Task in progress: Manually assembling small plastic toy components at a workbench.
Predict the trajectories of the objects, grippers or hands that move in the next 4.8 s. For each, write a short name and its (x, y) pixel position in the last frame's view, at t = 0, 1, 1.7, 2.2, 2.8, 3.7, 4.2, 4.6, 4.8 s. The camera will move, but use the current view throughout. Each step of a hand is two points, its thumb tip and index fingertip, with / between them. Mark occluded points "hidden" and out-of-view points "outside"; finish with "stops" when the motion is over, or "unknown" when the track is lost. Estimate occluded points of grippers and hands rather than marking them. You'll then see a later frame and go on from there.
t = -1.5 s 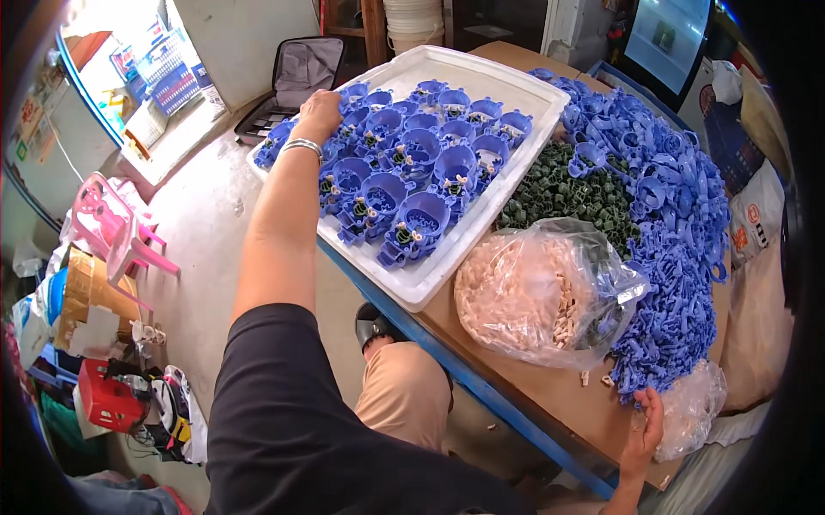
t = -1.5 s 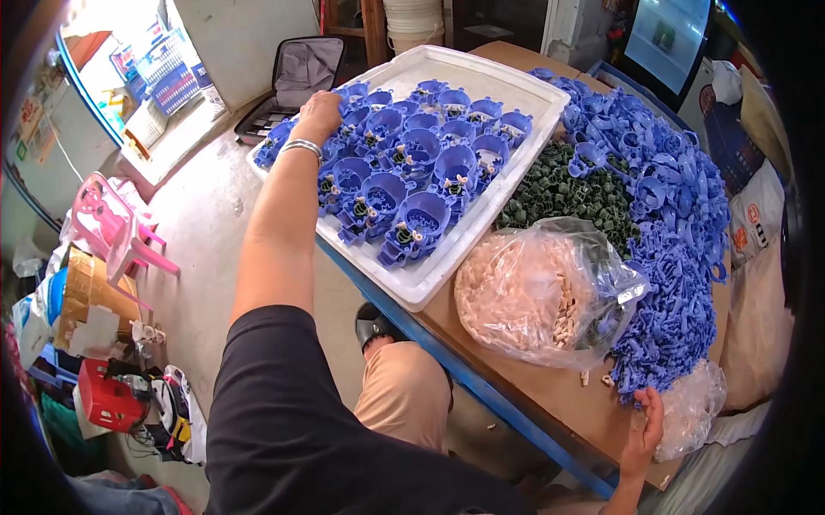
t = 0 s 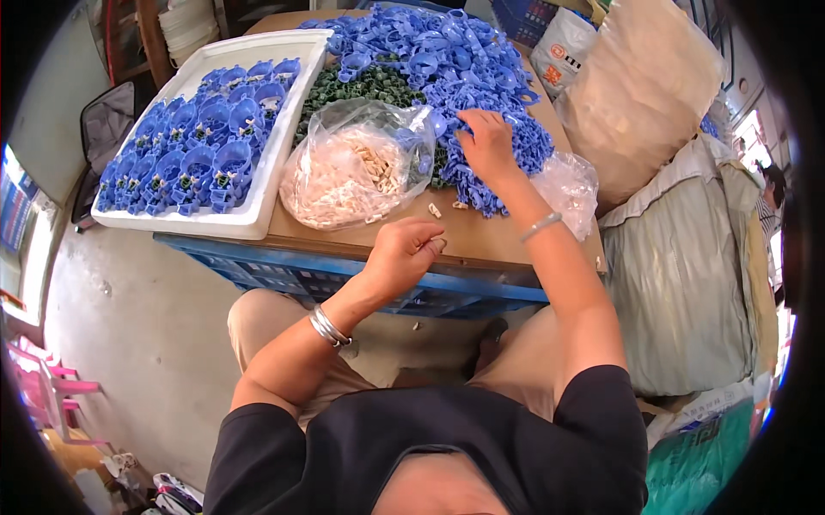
blue ring-shaped toy shell: hidden hidden (459, 227) (402, 207) (385, 194) (400, 199) (429, 214) (436, 211) (437, 212)
dark green plastic insert: hidden hidden hidden hidden hidden (454, 175) (433, 197) stops
left hand: (439, 243)/(440, 230) (427, 201)/(427, 190) (455, 239)/(453, 206) (384, 191)/(411, 190) (364, 180)/(392, 174) (372, 180)/(410, 181) (407, 199)/(424, 187) (422, 203)/(437, 179) (423, 203)/(438, 180)
right hand: (464, 133)/(460, 116) (493, 101)/(497, 100) (474, 224)/(477, 229) (461, 197)/(453, 189) (449, 195)/(442, 191) (461, 174)/(452, 169) (447, 196)/(443, 189) (449, 206)/(447, 196) (454, 206)/(449, 192)

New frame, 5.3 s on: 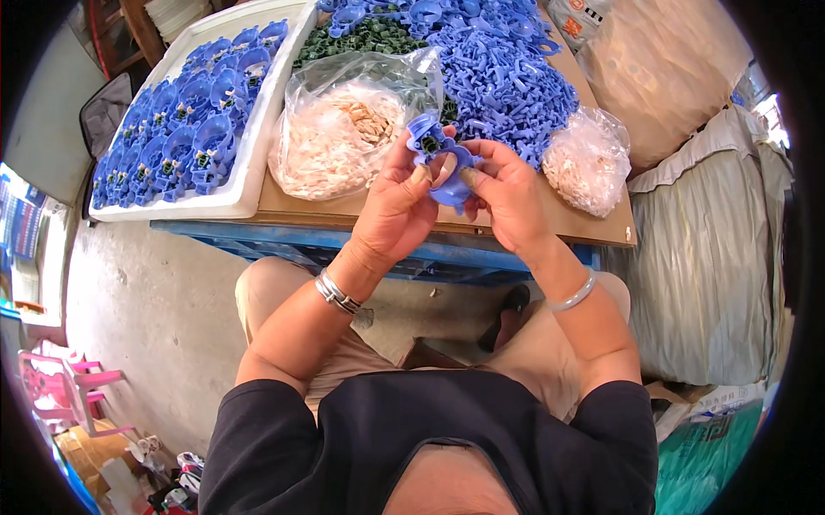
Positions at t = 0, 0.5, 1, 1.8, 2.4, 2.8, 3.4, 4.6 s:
blue ring-shaped toy shell: (442, 164) (469, 198) (308, 90) (331, 97) (332, 96) (419, 134) (469, 158) (494, 169)
dark green plastic insert: (428, 144) (454, 206) (315, 114) (335, 120) (336, 121) (415, 157) (461, 179) (490, 197)
small beige plastic connector: hidden hidden hidden hidden (399, 107) (499, 158) (528, 163) (488, 184)
left hand: (426, 166)/(429, 124) (431, 178)/(473, 195) (281, 118)/(318, 88) (303, 119)/(346, 99) (307, 120)/(345, 101) (379, 144)/(424, 140) (436, 161)/(472, 159) (477, 189)/(494, 168)
right hand: (471, 166)/(462, 147) (493, 159)/(472, 148) (369, 129)/(365, 125) (363, 138)/(361, 136) (405, 112)/(396, 110) (501, 160)/(485, 144) (540, 161)/(540, 154) (517, 182)/(513, 175)

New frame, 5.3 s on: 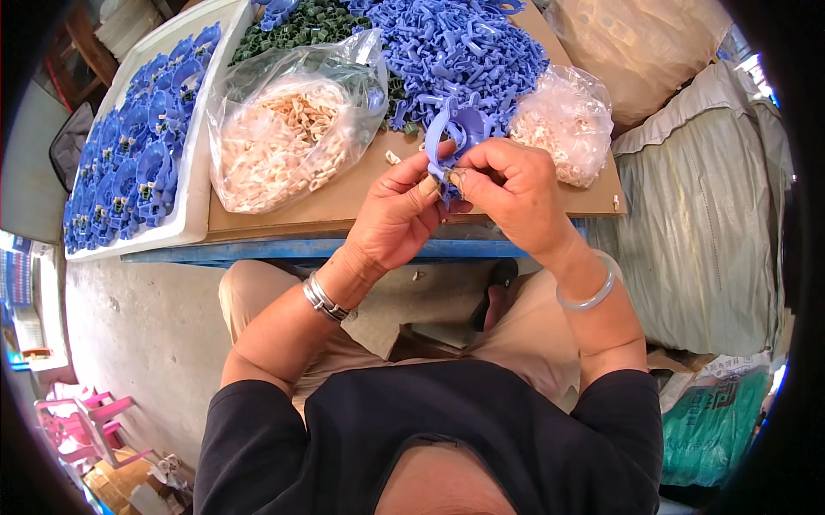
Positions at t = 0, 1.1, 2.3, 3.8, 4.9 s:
blue ring-shaped toy shell: (447, 145) (446, 148) (448, 149) (431, 144) (427, 143)
small beige plastic connector: (452, 178) (453, 176) (453, 178) (416, 158) (410, 157)
left hand: (433, 178)/(450, 145) (428, 181)/(441, 146) (426, 179)/(444, 153) (395, 147)/(435, 142) (392, 146)/(429, 137)
right hand: (461, 177)/(462, 175) (463, 173)/(470, 176) (466, 177)/(472, 180) (620, 98)/(616, 90) (584, 97)/(584, 99)

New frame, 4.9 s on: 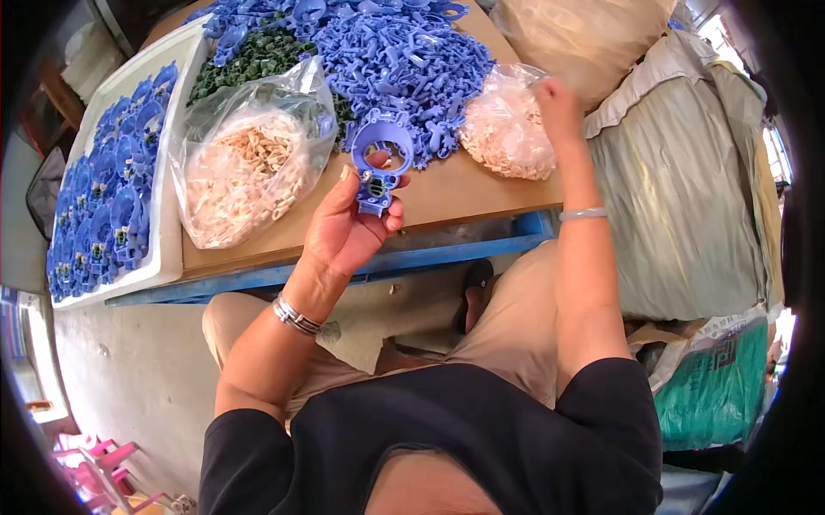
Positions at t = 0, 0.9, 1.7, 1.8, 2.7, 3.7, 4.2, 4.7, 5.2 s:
blue ring-shaped toy shell: (379, 160) (389, 152) (390, 153) (395, 153) (389, 155) (399, 155) (389, 152) (402, 167) (400, 161)
dark green plastic insert: (375, 188) (394, 181) hidden hidden hidden hidden (383, 182) (390, 198) hidden
small beige plastic connector: (365, 175) (383, 177) (388, 179) (395, 181) (387, 182) hidden (373, 171) hidden hidden
small beige plastic connector: hidden (405, 170) (407, 164) (407, 162) (409, 166) (410, 170) (400, 175) (402, 191) (398, 186)
left hand: (346, 167)/(381, 154) (374, 181)/(383, 153) (381, 184)/(385, 152) (387, 187)/(389, 151) (370, 183)/(384, 154) (375, 188)/(384, 156) (355, 169)/(383, 158) (383, 173)/(389, 154) (385, 173)/(371, 142)
right hand: (534, 91)/(534, 94) (431, 173)/(416, 161) (430, 167)/(422, 158) (429, 169)/(422, 161) (431, 176)/(424, 170) (428, 177)/(424, 169) (439, 144)/(432, 116) (425, 149)/(414, 137) (423, 150)/(412, 137)

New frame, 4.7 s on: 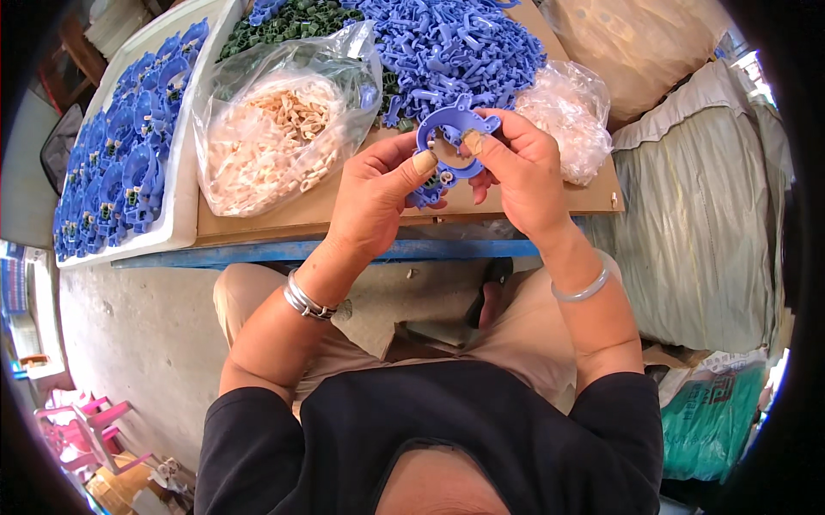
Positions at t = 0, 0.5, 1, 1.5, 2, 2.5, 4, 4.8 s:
blue ring-shaped toy shell: (449, 152) (447, 146) (459, 139) (446, 142) (344, 83) (295, 77) (429, 145) (455, 153)
dark green plastic insert: (432, 183) hidden hidden hidden (341, 111) (296, 97) (419, 163) hidden
small beige plastic connector: (446, 178) (442, 172) hidden hidden hidden hidden (438, 163) hidden
small blue toy arm: hidden hidden hidden hidden hidden hidden (487, 165) (462, 166)
left hand: (429, 156)/(434, 136) (430, 156)/(417, 121) (435, 185)/(441, 153) (437, 187)/(443, 154) (322, 100)/(337, 94) (268, 95)/(284, 87) (398, 149)/(419, 144) (436, 172)/(444, 165)
right hand: (476, 136)/(464, 122) (474, 137)/(462, 121) (479, 133)/(467, 131) (475, 128)/(470, 141) (487, 89)/(477, 84) (417, 4)/outside (508, 163)/(495, 146) (478, 163)/(478, 158)

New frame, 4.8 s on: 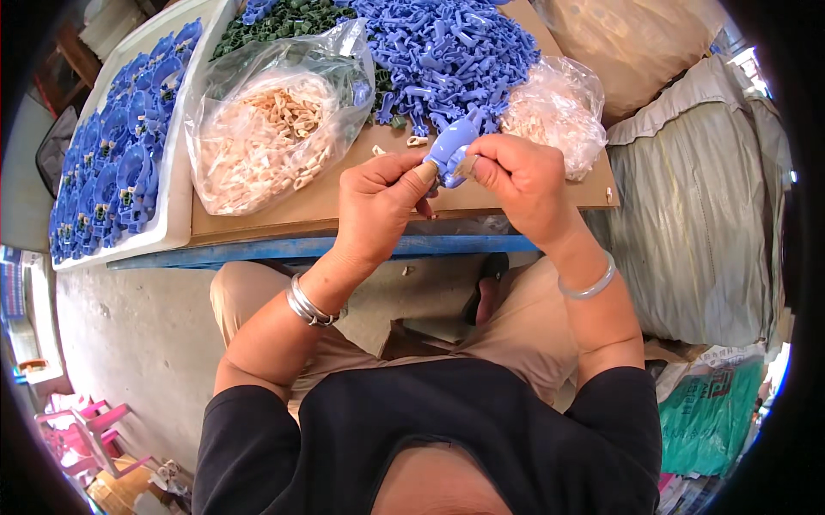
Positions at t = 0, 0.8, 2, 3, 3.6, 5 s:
blue ring-shaped toy shell: (449, 148) (439, 180) (397, 134) (395, 121) (404, 112) (400, 102)
dark green plastic insert: hidden (432, 188) (392, 147) (392, 140) hidden hidden
small blue toy arm: (456, 161) (436, 159) (389, 123) (397, 111) hidden hidden
small blue toy arm: hidden hidden (421, 94) (426, 138) (424, 121) (419, 114)
left hand: (430, 167)/(438, 160) (415, 164)/(433, 173) (368, 137)/(383, 133) (371, 127)/(388, 126) (386, 123)/(395, 119) (386, 125)/(396, 113)
right hand: (472, 158)/(472, 152) (461, 164)/(446, 149) (441, 105)/(432, 89) (451, 139)/(438, 135) (446, 133)/(433, 112) (443, 136)/(431, 133)

